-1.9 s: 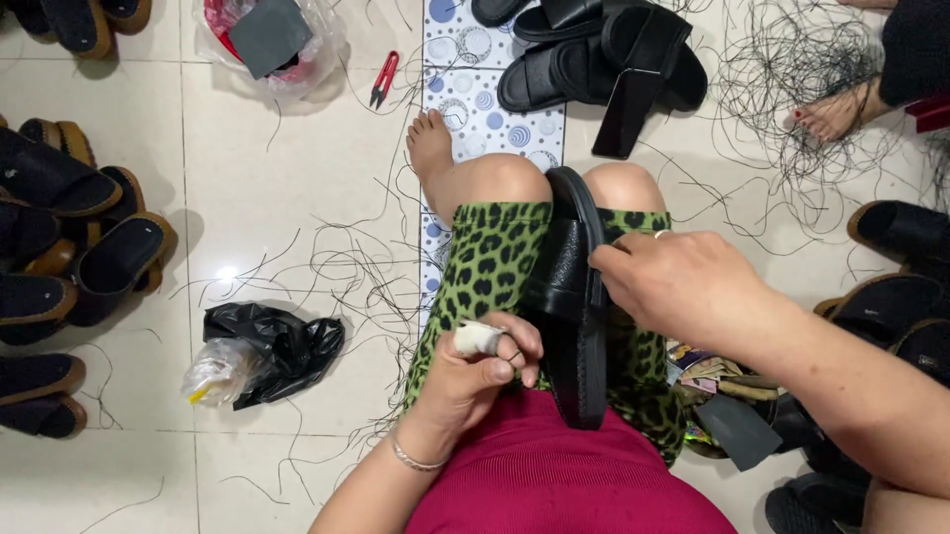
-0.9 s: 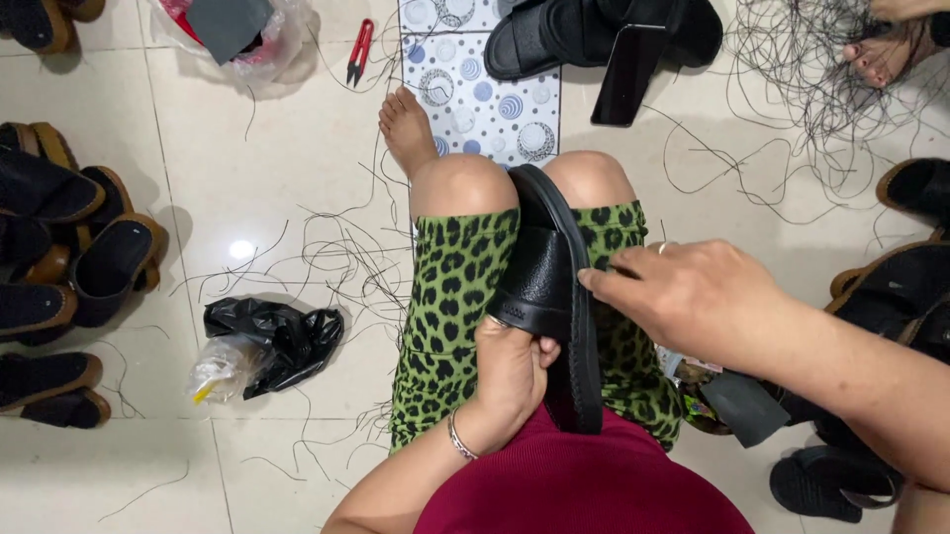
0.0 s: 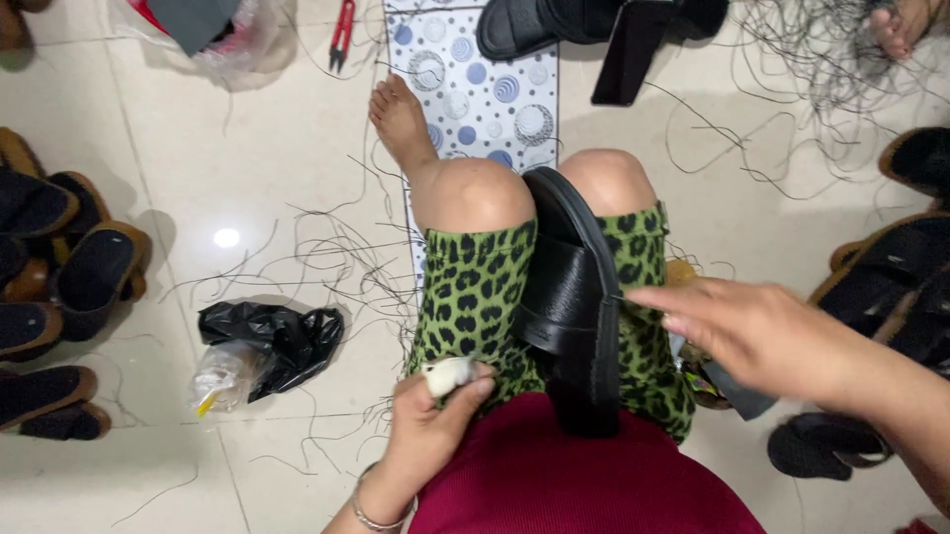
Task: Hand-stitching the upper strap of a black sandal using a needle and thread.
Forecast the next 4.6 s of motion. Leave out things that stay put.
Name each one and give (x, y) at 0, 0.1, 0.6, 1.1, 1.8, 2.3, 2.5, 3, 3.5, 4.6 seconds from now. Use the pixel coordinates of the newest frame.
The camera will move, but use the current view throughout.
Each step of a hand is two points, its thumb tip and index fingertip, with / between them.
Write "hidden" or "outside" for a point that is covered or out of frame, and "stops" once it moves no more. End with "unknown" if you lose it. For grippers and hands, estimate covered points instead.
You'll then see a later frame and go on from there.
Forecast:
black slide sandal: (573, 300) (573, 300) (573, 300) (573, 300) (573, 300) (573, 300) (573, 300) (573, 300) (586, 301) (568, 328)
wooden-handled stitching awl: (668, 309) (658, 314) (775, 347) (717, 318) hidden hidden hidden (716, 293) (663, 301) hidden
black stitching thread: (502, 356) (502, 347) (500, 339) (471, 341) (488, 353) (660, 352) (604, 303) hidden hidden hidden
left hand: (487, 386)/(491, 372) (487, 381)/(490, 368) (454, 361)/(461, 354) (413, 358)/(409, 336) (420, 388)/(457, 375) (159, 284)/(191, 284) (204, 286)/(223, 293) (545, 365)/(487, 255) (568, 367)/(583, 262) (543, 378)/(550, 360)
right hand: (676, 329)/(632, 291) (669, 309)/(621, 293) (719, 376)/(734, 333) (700, 318)/(687, 301) (893, 246)/(909, 227) (665, 399)/(641, 383) (680, 244)/(689, 291) (717, 312)/(679, 269) (682, 323)/(619, 291) (606, 306)/(598, 291)

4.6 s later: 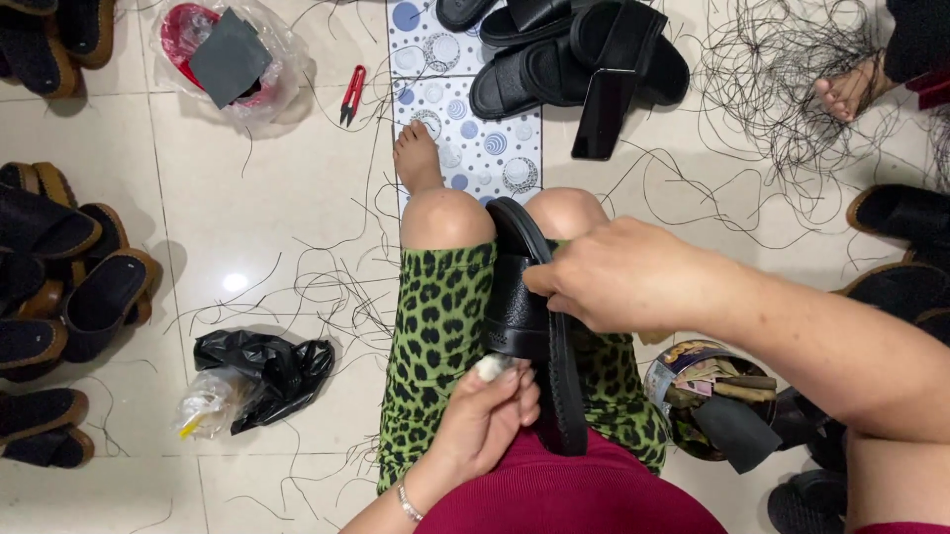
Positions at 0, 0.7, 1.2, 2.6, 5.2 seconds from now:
black slide sandal: (534, 322) (526, 312) (531, 302) stops
wooden-handled stitching awl: hidden hidden (609, 275) hidden (626, 298)
left hand: (516, 376)/(524, 360) (516, 351)/(514, 340) (456, 326)/(389, 259) (520, 323)/(509, 318) (345, 299)/(321, 278)
right hand: (569, 303)/(562, 290) (819, 266)/(822, 250) (639, 297)/(576, 271) (561, 271)/(567, 271) (626, 303)/(612, 286)

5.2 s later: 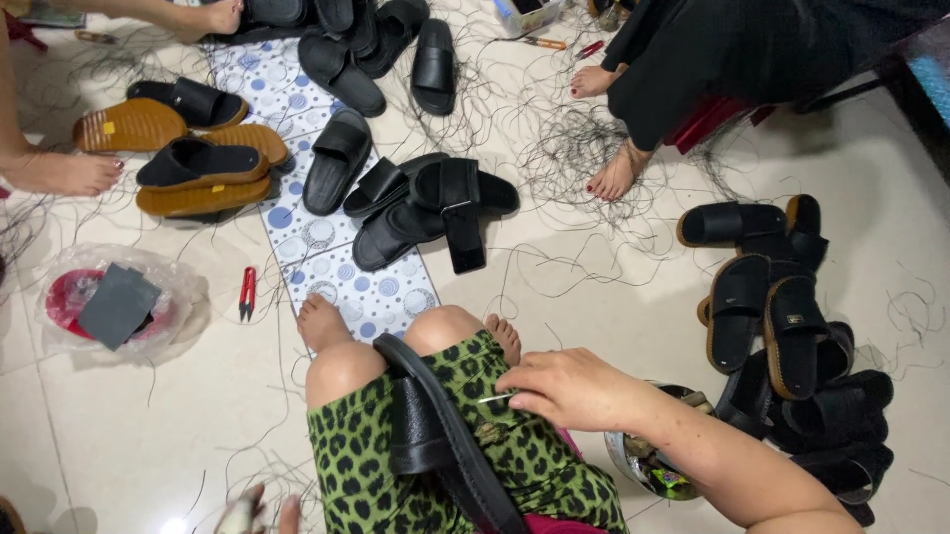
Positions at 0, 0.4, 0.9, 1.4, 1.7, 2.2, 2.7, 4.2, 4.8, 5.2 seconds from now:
black slide sandal: (438, 433) (451, 433) (468, 434) (468, 441) (459, 435) (468, 440) (473, 439) (490, 450) (472, 430) (475, 417)
wooden-handled stitching awl: (517, 395) (529, 372) (509, 388) hidden hidden hidden hidden (565, 365) (523, 379) hidden
left hand: (286, 503)/(257, 491) (468, 491)/(398, 393) (481, 476)/(424, 383) (480, 473)/(428, 410) (409, 526)/(401, 518) outside outside (452, 520)/(451, 502) (498, 485)/(434, 393) (508, 460)/(446, 372)
right hand: (516, 399)/(503, 389) (526, 392)/(493, 375) (521, 405)/(477, 396) (474, 410)/(478, 398) (472, 406)/(476, 397) (472, 410)/(473, 397) (480, 408)/(482, 401) (584, 385)/(541, 379) (534, 394)/(496, 391) (511, 397)/(502, 388)

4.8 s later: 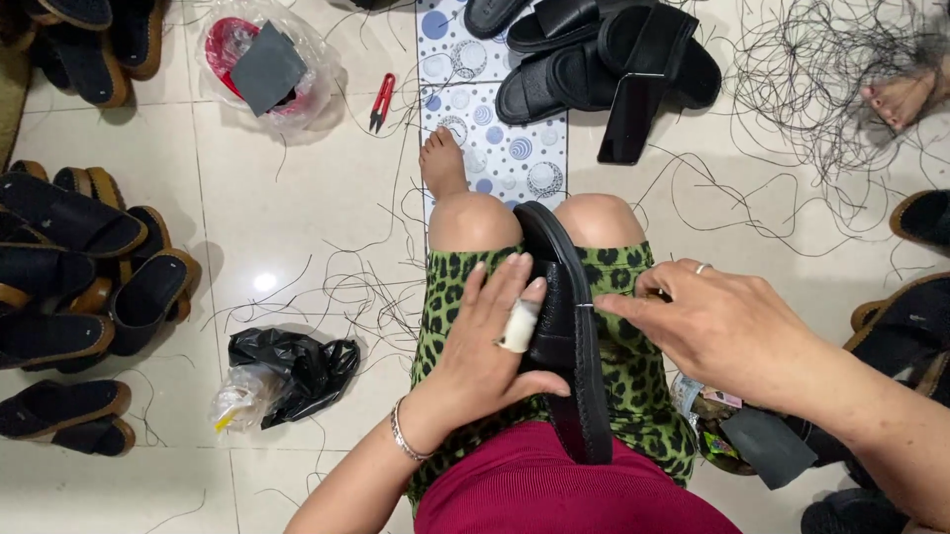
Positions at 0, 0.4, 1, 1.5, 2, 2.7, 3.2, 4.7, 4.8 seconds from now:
wooden-handled stitching awl: (644, 303) hidden hidden hidden hidden (675, 300) (670, 277) hidden hidden
black stitching thread: hidden hidden hidden hidden hidden (488, 328) (494, 331) (751, 305) (736, 295)
left hand: (571, 389)/(543, 276) (586, 369)/(563, 260) (486, 409)/(486, 378) (543, 345)/(534, 329) (548, 349)/(542, 346) (459, 358)/(461, 348) (464, 355)/(465, 345) (477, 367)/(489, 336) (497, 381)/(509, 373)
right hand: (648, 322)/(609, 302) (621, 315)/(616, 302) (588, 300)/(595, 290) (593, 290)/(592, 287) (626, 321)/(588, 293) (646, 311)/(632, 304) (633, 290)/(626, 276) outside (932, 254)/(949, 229)

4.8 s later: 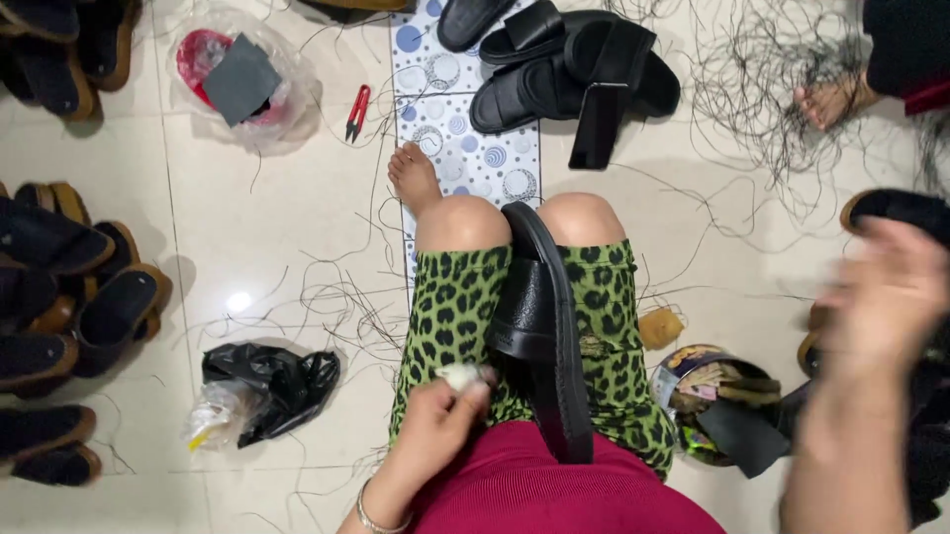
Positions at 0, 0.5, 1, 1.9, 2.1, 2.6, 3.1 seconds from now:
wooden-handled stitching awl: hidden (640, 342) (644, 286) (631, 319) (617, 322) (614, 321) (597, 306)
black stitching thread: (698, 294) (580, 332) (573, 328) hidden hidden hidden hidden
left hand: (482, 391)/(494, 383) (482, 381)/(469, 365) (481, 461)/(477, 474) (545, 384)/(527, 288) (551, 381)/(525, 282) (544, 374)/(529, 277) (523, 356)/(523, 274)
right hand: (868, 246)/(880, 222) (600, 347)/(586, 346) (615, 268)/(631, 311) (630, 346)/(580, 309) (622, 345)/(574, 316) (635, 339)/(574, 299) (587, 317)/(577, 301)

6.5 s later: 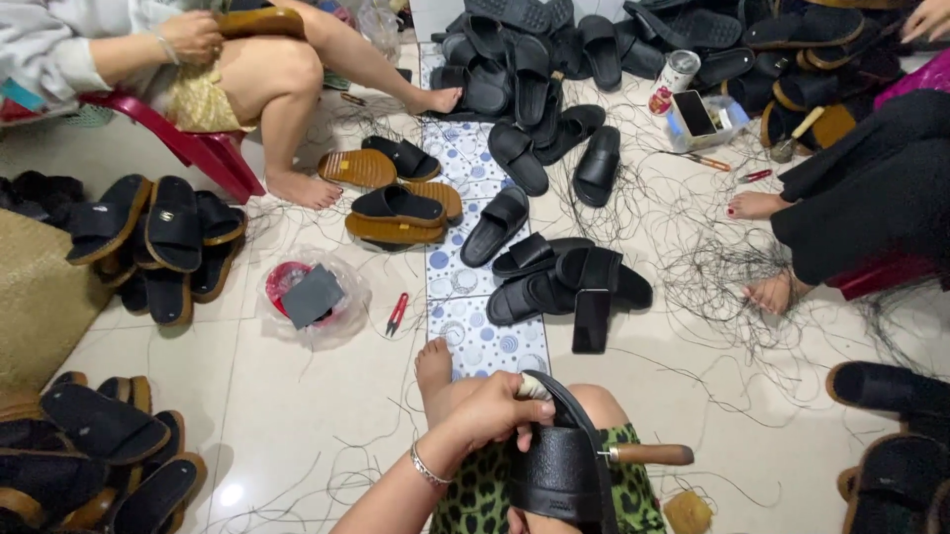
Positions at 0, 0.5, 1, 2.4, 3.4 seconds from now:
wooden-handled stitching awl: (644, 454) (644, 454) (644, 454) (631, 442) (614, 476)
black stitching thread: hidden (497, 425) (443, 417) hidden (578, 434)
left hand: (550, 413)/(544, 416) (472, 426)/(467, 434) (380, 412)/(370, 421) (522, 430)/(524, 429) (549, 438)/(556, 423)

